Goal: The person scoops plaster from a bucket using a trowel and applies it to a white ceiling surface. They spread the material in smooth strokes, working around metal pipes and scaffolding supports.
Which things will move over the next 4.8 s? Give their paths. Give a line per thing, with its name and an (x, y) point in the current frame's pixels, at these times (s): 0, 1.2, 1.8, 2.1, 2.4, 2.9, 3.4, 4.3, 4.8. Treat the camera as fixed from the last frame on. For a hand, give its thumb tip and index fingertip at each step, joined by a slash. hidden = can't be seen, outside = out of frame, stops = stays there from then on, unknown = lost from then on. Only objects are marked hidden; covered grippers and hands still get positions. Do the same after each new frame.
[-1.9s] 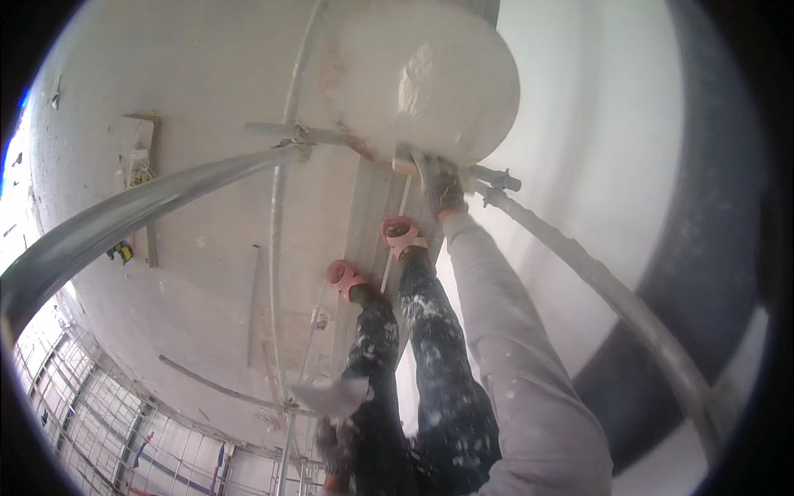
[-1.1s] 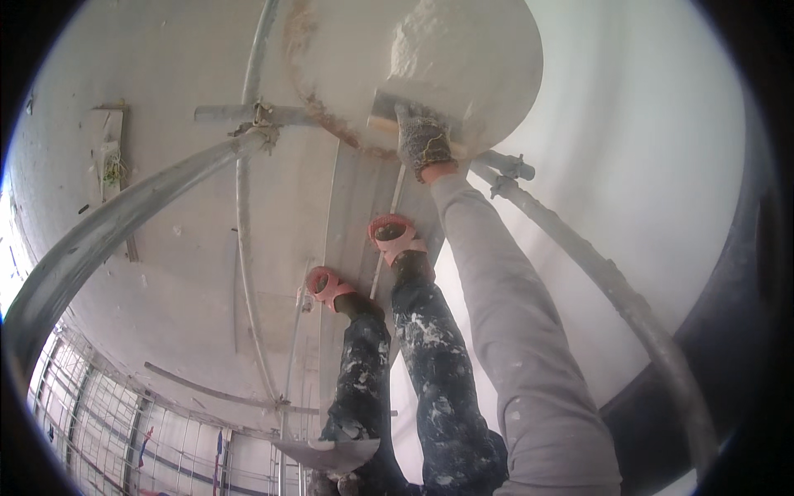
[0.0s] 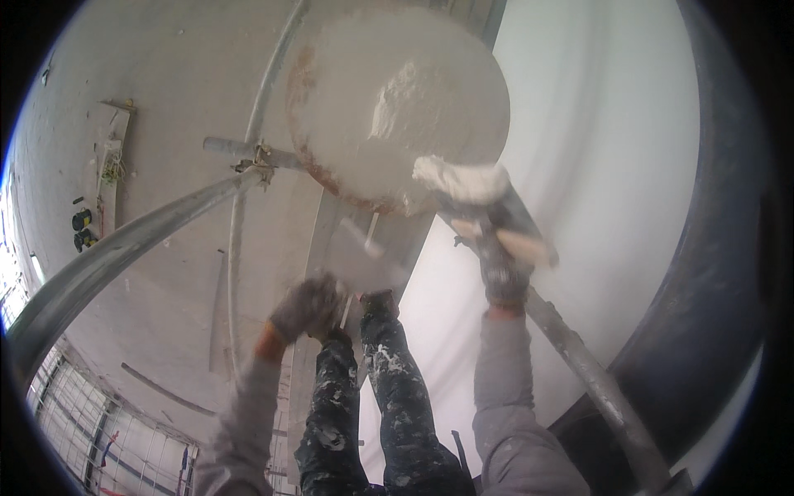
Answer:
wide rectangular trowel with wooden grip: (490, 221) (425, 220) (381, 170) (375, 186) (407, 172) hidden hidden hidden hidden
triangular putty knife: (361, 260) (347, 421) (336, 400) (336, 394) (338, 391) outside hidden hidden outside
left hand: (328, 311)/(336, 296) (323, 444)/(336, 443) (322, 430)/(322, 419) (324, 422)/(323, 422) (317, 422)/(322, 418) outside unknown
right hand: (474, 224)/(475, 215) (428, 228)/(423, 212) (366, 190)/(385, 184) (367, 184)/(374, 180) (412, 195)/(407, 182) unknown

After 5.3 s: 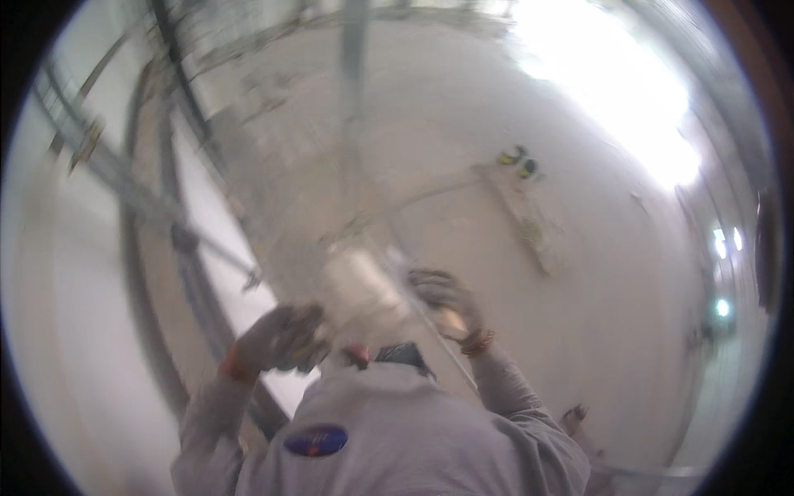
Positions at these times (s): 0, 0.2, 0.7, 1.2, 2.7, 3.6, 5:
wide rectangular trowel with wooden grip: (419, 316) (387, 263) (333, 202) (291, 195) (210, 111) (121, 109) (49, 151)
triangular putty knife: (360, 295) (292, 269) (254, 187) (227, 163) (163, 100) (112, 142) (140, 278)
left hand: (294, 324)/(308, 311) (260, 254)/(268, 248) (230, 201)/(231, 195) (226, 184)/(232, 184) (163, 109)/(166, 110) (123, 141)/(110, 142) (154, 258)/(157, 262)
right hand: (415, 326)/(409, 302) (370, 287)/(367, 261) (329, 220)/(325, 211) (300, 185)/(302, 189) (212, 99)/(211, 103) (118, 105)/(120, 109) (51, 159)/(48, 150)

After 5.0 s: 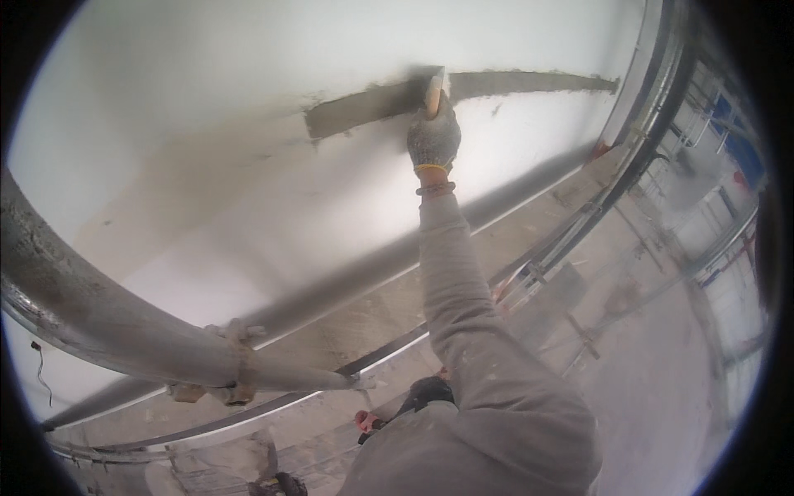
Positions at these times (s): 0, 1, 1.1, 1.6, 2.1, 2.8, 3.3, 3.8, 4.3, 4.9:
wide rectangular trowel with wooden grip: (434, 94) (406, 93) (353, 106) (393, 114) (343, 106) (426, 104) (218, 237) (510, 288) (528, 264) (538, 249)
triangular putty knife: (258, 459) (261, 456) (256, 460) (261, 454) (271, 463) (298, 453) (290, 470) (416, 338) (483, 262) (465, 237)
left hand: (279, 486)/(282, 479) (276, 455)/(284, 443) (273, 457)/(281, 445) (272, 457)/(279, 442) (274, 468)/(280, 453) (291, 477)/(295, 458) outside/(278, 475) (396, 384)/(402, 371) (495, 306)/(492, 289) (456, 269)/(462, 244)
right hand: (424, 109)/(436, 91) (401, 103)/(420, 79) (341, 120)/(372, 90) (385, 129)/(398, 106) (326, 121)/(348, 84) (415, 112)/(434, 91) (227, 258)/(227, 232) (524, 303)/(502, 288) (544, 251)/(535, 247) (555, 233)/(544, 225)

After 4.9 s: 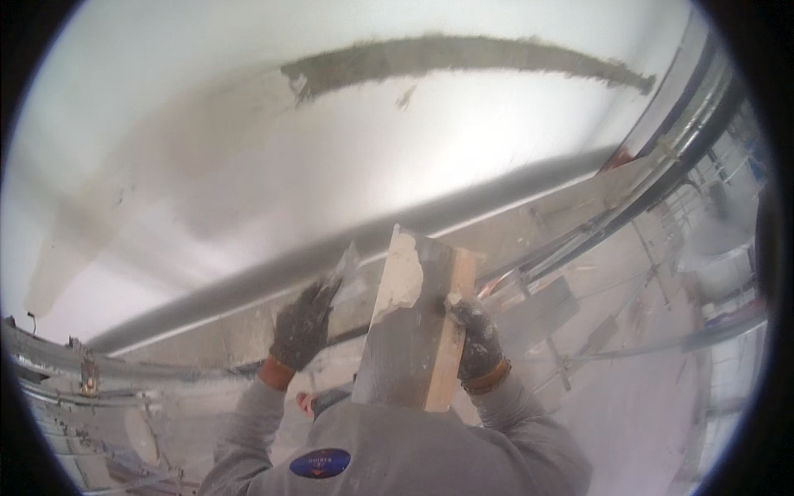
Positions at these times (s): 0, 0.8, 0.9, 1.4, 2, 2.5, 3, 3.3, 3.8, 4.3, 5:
wide rectangular trowel with wooden grip: (416, 322) (370, 63) (279, 93) (277, 326) (384, 299) (521, 69) (279, 89) (139, 247) (356, 289) (380, 282) (471, 57)
triangular putty knife: (344, 273) (272, 331) (264, 337) (215, 293) (313, 288) (329, 323) (294, 342) (251, 344) (269, 330) (321, 241) (292, 337)
left hand: (325, 310)/(333, 283) (275, 364)/(276, 368) (267, 368)/(268, 374) (232, 344)/(232, 336) (291, 326)/(306, 299) (316, 354)/(321, 325) (284, 373)/(285, 347) (256, 381)/(261, 366) (228, 350)/(241, 341) (295, 282)/(304, 251) (285, 360)/(287, 336)
right hand: (450, 305)/(445, 285) (356, 80)/(391, 49) (263, 108)/(297, 69) (302, 308)/(294, 294) (438, 282)/(419, 270) (514, 59)/(522, 63) (259, 109)/(294, 69) (149, 267)/(143, 238) (364, 312)/(349, 294) (410, 270)/(395, 263) (456, 65)/(479, 51)

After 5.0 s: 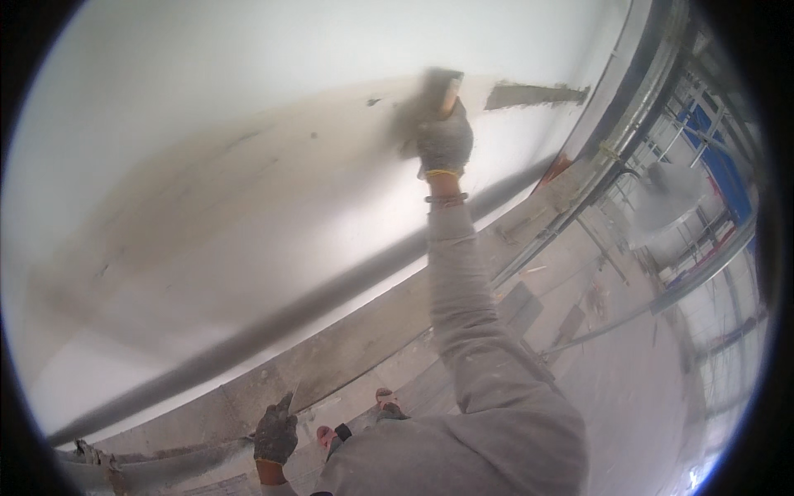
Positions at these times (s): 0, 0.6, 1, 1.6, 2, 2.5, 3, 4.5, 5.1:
wide rectangular trowel with wooden grip: (443, 105) (145, 342) (355, 338) (369, 299) (359, 124) (479, 115) (317, 140) (306, 282) (241, 170)
triangular putty knife: (293, 397) (251, 402) (296, 405) (285, 331) (275, 392) (253, 389) (265, 413) (272, 398) (277, 432)
left hand: (293, 421)/(287, 396) (252, 436)/(263, 431) (252, 440)/(269, 430) (278, 365)/(275, 340) (285, 409)/(276, 388) (262, 417)/(251, 396) (272, 440)/(262, 422) (269, 421)/(265, 401) (277, 460)/(275, 453)
right hand: (431, 114)/(449, 98) (157, 365)/(149, 343) (373, 359)/(350, 349) (411, 282)/(393, 282) (348, 152)/(373, 121) (460, 127)/(471, 125) (296, 152)/(335, 123) (321, 284)/(319, 277) (232, 192)/(253, 164)

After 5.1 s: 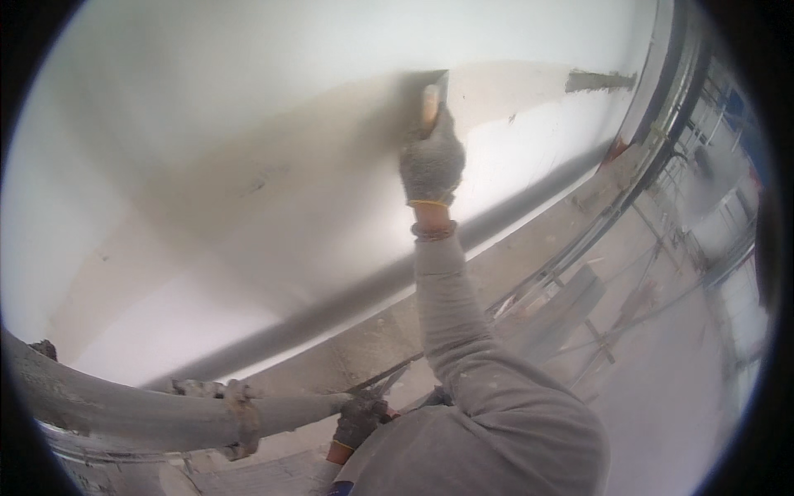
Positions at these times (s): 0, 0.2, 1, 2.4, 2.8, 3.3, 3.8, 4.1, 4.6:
wide rectangular trowel with wooden grip: (428, 109) (363, 121) (245, 219) (511, 306) (576, 136) (569, 90) (503, 91) (430, 109) (320, 158)
triangular putty knife: (391, 382) hidden hidden (478, 293) (451, 332) (433, 352) (395, 369) (388, 391) (374, 415)
left hand: (388, 412)/(386, 405) (387, 417)/(385, 409) (360, 433)/(362, 424) (463, 316)/(467, 291) (442, 357)/(442, 338) (426, 378)/(423, 362) (388, 393)/(388, 375) (386, 418)/(389, 408) (361, 444)/(362, 436)
right hand: (421, 125)/(436, 107) (349, 139)/(375, 104) (225, 249)/(225, 211) (527, 287)/(515, 290) (579, 142)/(578, 137) (561, 95)/(565, 92) (492, 111)/(515, 86) (416, 133)/(446, 100) (305, 187)/(331, 144)

